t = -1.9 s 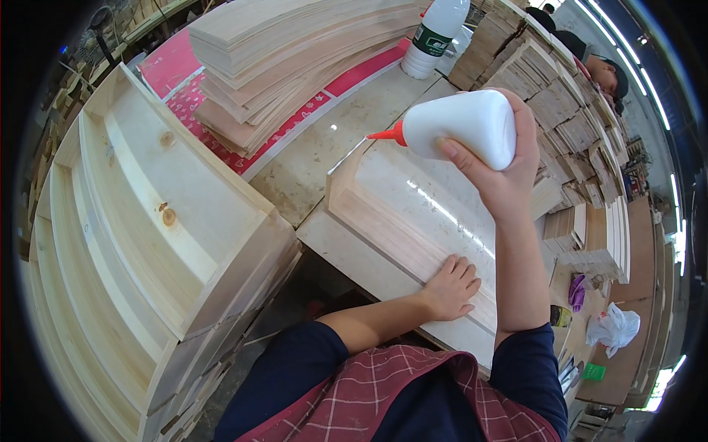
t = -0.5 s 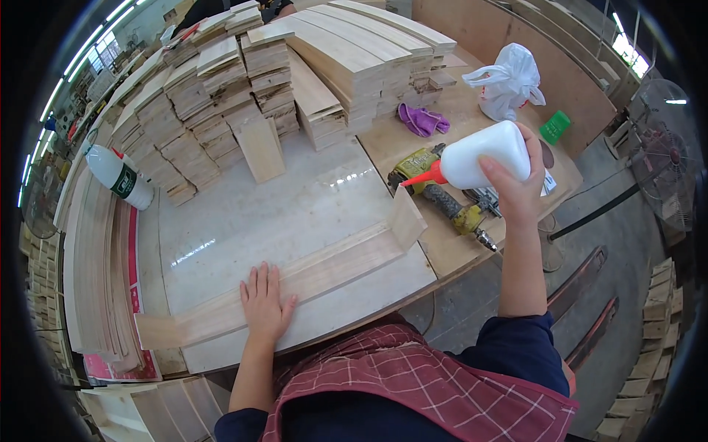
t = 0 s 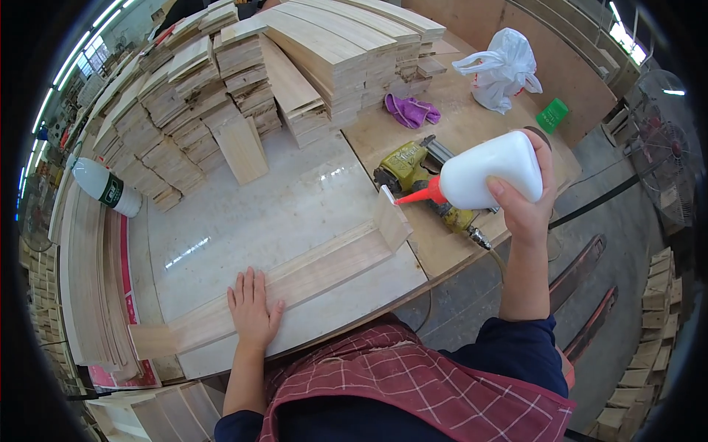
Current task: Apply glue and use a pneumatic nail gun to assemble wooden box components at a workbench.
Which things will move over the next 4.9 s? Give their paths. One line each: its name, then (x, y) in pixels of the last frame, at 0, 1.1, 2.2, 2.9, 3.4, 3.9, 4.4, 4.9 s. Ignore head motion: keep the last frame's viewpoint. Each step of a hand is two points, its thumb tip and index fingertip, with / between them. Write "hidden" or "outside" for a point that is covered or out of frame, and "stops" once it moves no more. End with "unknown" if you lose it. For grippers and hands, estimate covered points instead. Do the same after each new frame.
white glue bottle with red nozzle: (487, 173) (473, 121) (477, 130) stops
U-shaped wooden box frame: (293, 283) (293, 283) (293, 283) (293, 283) (293, 283) (293, 283) (293, 283) (282, 297)
long pale wooden plank: (310, 35) (310, 35) (309, 14) (229, 47) (126, 250) (121, 238) (153, 251) (269, 305)
left hand: (281, 303)/(258, 274) (285, 308)/(261, 279) (289, 303)/(266, 277) (379, 273)/(379, 217) (399, 278)/(388, 218) (368, 290)/(352, 226) (374, 301)/(360, 240) (389, 287)/(368, 220)
right hand: (487, 183)/(516, 131) (483, 131)/(474, 117) (366, 32)/(368, 37) (475, 127)/(459, 125) (430, 206)/(409, 183) (416, 219)/(402, 180) (415, 265)/(402, 224) (400, 286)/(392, 211)

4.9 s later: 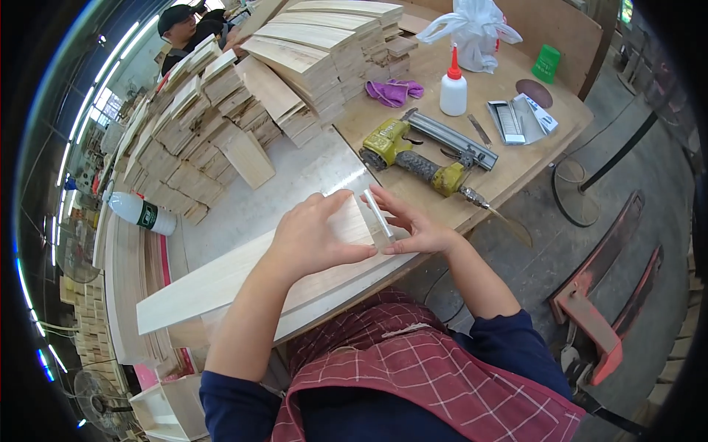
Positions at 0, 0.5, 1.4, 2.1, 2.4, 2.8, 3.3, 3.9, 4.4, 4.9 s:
U-shaped wooden box frame: (310, 290) (315, 289) (312, 294) (312, 294) (310, 295) (313, 298) (261, 312) (243, 328) (237, 335) (246, 323)
long pale wooden plank: (249, 271) (255, 271) (268, 271) (269, 265) (267, 266) (266, 271) (254, 275) (239, 287) (238, 288) (256, 280)
left hand: (367, 253)/(344, 195) (380, 248)/(355, 192) (374, 249)/(349, 194) (371, 250)/(348, 195) (368, 251)/(345, 197) (370, 252)/(348, 200) (376, 245)/(351, 194) (389, 240)/(363, 189) (398, 240)/(366, 192) (390, 238)/(363, 193)
right hand: (388, 256)/(373, 186) (382, 258)/(366, 191) (371, 260)/(372, 203) (373, 253)/(368, 216) (371, 260)/(368, 209) (362, 262)/(356, 197) (372, 248)/(369, 200) (399, 230)/(396, 208) (414, 233)/(409, 216) (402, 190)/(404, 189)

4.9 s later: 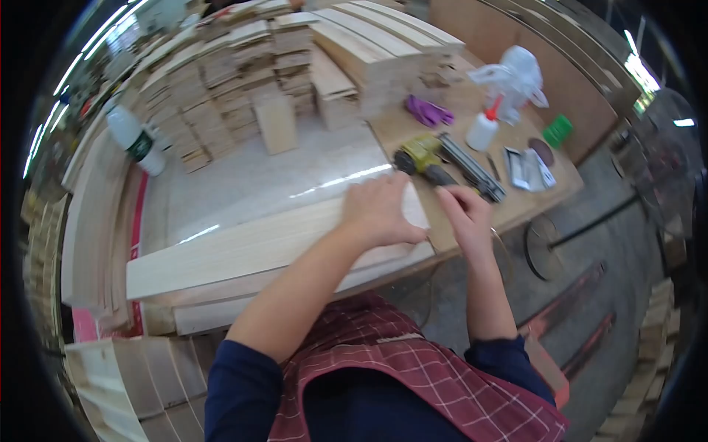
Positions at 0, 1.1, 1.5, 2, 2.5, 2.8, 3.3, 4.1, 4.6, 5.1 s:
yellow-green pneumatic nail gun: (445, 168) (445, 168) (441, 168) (466, 142) (474, 141) (470, 142) (475, 147) (488, 180) (512, 250) (467, 271)
U-shaped wooden box frame: (249, 287) (249, 287) (249, 287) (249, 287) (249, 287) (249, 287) (249, 287) (249, 287) (291, 276) (263, 252)
long pale wooden plank: (271, 243) (277, 243) (274, 242) (271, 245) (274, 241) (272, 241) (274, 242) (274, 241) (262, 236) (303, 190)
left hand: (419, 236)/(401, 189) (419, 234)/(400, 187) (419, 235)/(400, 187) (424, 236)/(403, 189) (422, 231)/(401, 191) (421, 232)/(400, 192) (421, 232)/(401, 192) (424, 235)/(402, 187) (334, 246)/(340, 176) (384, 199)/(380, 141)
right hand: (441, 196)/(440, 196) (414, 201)/(422, 205) (445, 167)/(454, 152) (462, 155)/(461, 150) (487, 168)/(488, 161) (485, 170)/(485, 164) (496, 180)/(497, 173) (511, 224)/(506, 209) (533, 290)/(510, 227) (482, 305)/(465, 272)

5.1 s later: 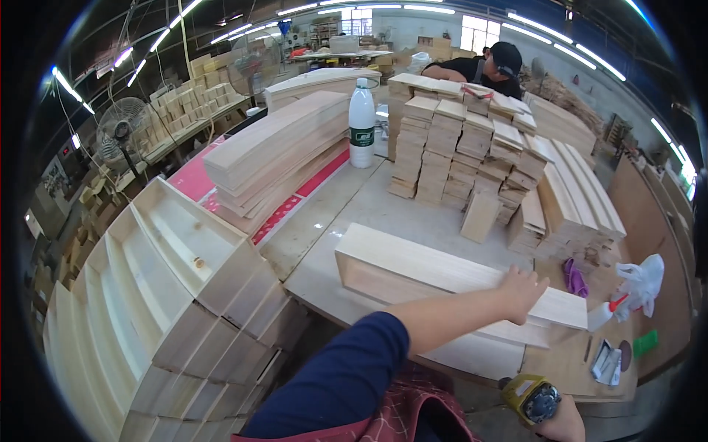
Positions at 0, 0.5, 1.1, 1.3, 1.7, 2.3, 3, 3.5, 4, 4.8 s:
yellow-green pneumatic nail gun: (531, 398) (513, 375) (503, 367) (502, 369) (504, 365) (496, 364) (501, 370) (502, 374) (504, 375) (531, 337)
U-shaped wooden box frame: (426, 298) (438, 314) (431, 325) (429, 328) (429, 329) (463, 330) (472, 327) (467, 339) (475, 330) (442, 307)
long pale wooden plank: (465, 276) (465, 285) (456, 294) (454, 295) (455, 295) (491, 299) (490, 295) (490, 302) (487, 295) (459, 279)
left hand: (512, 318)/(535, 277) (340, 277)/(356, 230) (321, 278)/(335, 230) (314, 275)/(330, 231) (318, 275)/(335, 235) (358, 297)/(373, 252) (376, 304)/(385, 256) (374, 308)/(384, 259) (376, 307)/(386, 258) (391, 298)/(399, 250)
right hand: (524, 426)/(529, 398) (504, 398)/(512, 377) (496, 392)/(502, 364) (496, 393)/(503, 365) (499, 388)/(504, 363) (491, 387)/(494, 380) (494, 392)/(502, 369) (499, 392)/(502, 370) (495, 394)/(503, 373) (522, 372)/(526, 337)

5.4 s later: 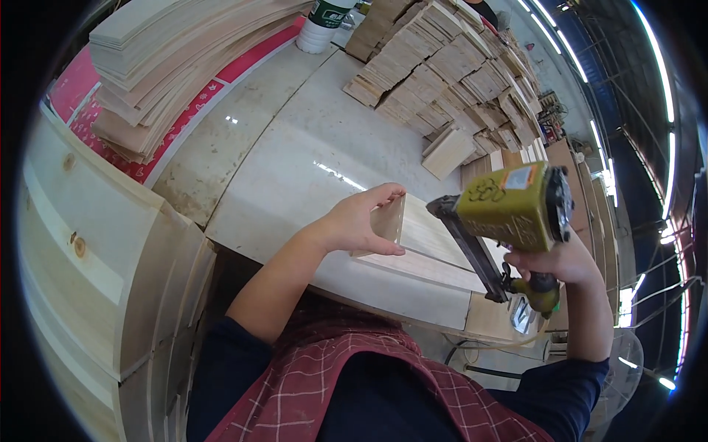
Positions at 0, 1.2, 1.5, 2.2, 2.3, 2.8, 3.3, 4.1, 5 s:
yellow-green pneumatic nail gun: (509, 219) (486, 203) (489, 238) (492, 248) (496, 252) (544, 290) (554, 334) (551, 333) (515, 300)
U-shaped wooden box frame: (426, 269) (436, 272) (437, 272) (433, 272) (434, 272) (438, 271) (447, 273) (404, 261) (344, 272)
long pale wooden plank: (434, 234) (432, 236) (420, 215) (417, 214) (415, 213) (453, 233) (467, 248) (427, 212) (370, 192)
left hand: (399, 253)/(402, 192) (395, 256)/(401, 191) (396, 257)/(397, 209) (388, 249)/(398, 225) (389, 248)/(395, 225) (394, 249)/(388, 222) (391, 238)/(378, 191) (320, 181)/(318, 163) (273, 124)/(271, 142)
right hand: (510, 263)/(508, 225) (493, 245)/(493, 229) (498, 283)/(486, 244) (491, 289)/(480, 254) (491, 291)/(480, 255) (516, 319)/(521, 276) (517, 355)/(531, 318) (532, 341)/(537, 334) (487, 295)/(500, 299)

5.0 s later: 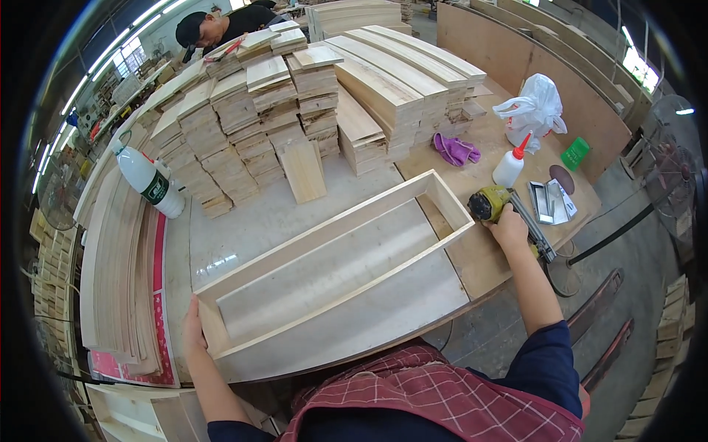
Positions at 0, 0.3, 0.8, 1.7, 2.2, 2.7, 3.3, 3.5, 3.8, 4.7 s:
yellow-green pneumatic nail gun: (507, 215) (491, 209) (500, 231) stops
U-shaped wooden box frame: (354, 315) (359, 318) (352, 315) (345, 319) (338, 324) (331, 326) (334, 331) stops
long pale wooden plank: (315, 241) (317, 245) (312, 243) (311, 250) (304, 256) (303, 254) (306, 265) stops
left hand: (190, 295)/(207, 298) (204, 305)/(205, 300) (230, 326)/(200, 313) (224, 330)/(208, 331) (242, 359)/(207, 359) (249, 367)/(221, 366) (290, 367)/(286, 369) (287, 368)/(285, 371) (290, 374)/(290, 378) (308, 349)/(304, 355)
right hand: (487, 225)/(505, 214) (488, 225)/(502, 207) (482, 207)/(485, 192) (470, 221)/(470, 219) (466, 225)/(468, 223) (464, 225)/(467, 218) (489, 247)/(482, 242) (489, 254)/(484, 252) (478, 253)/(482, 253) (473, 259)/(479, 252)

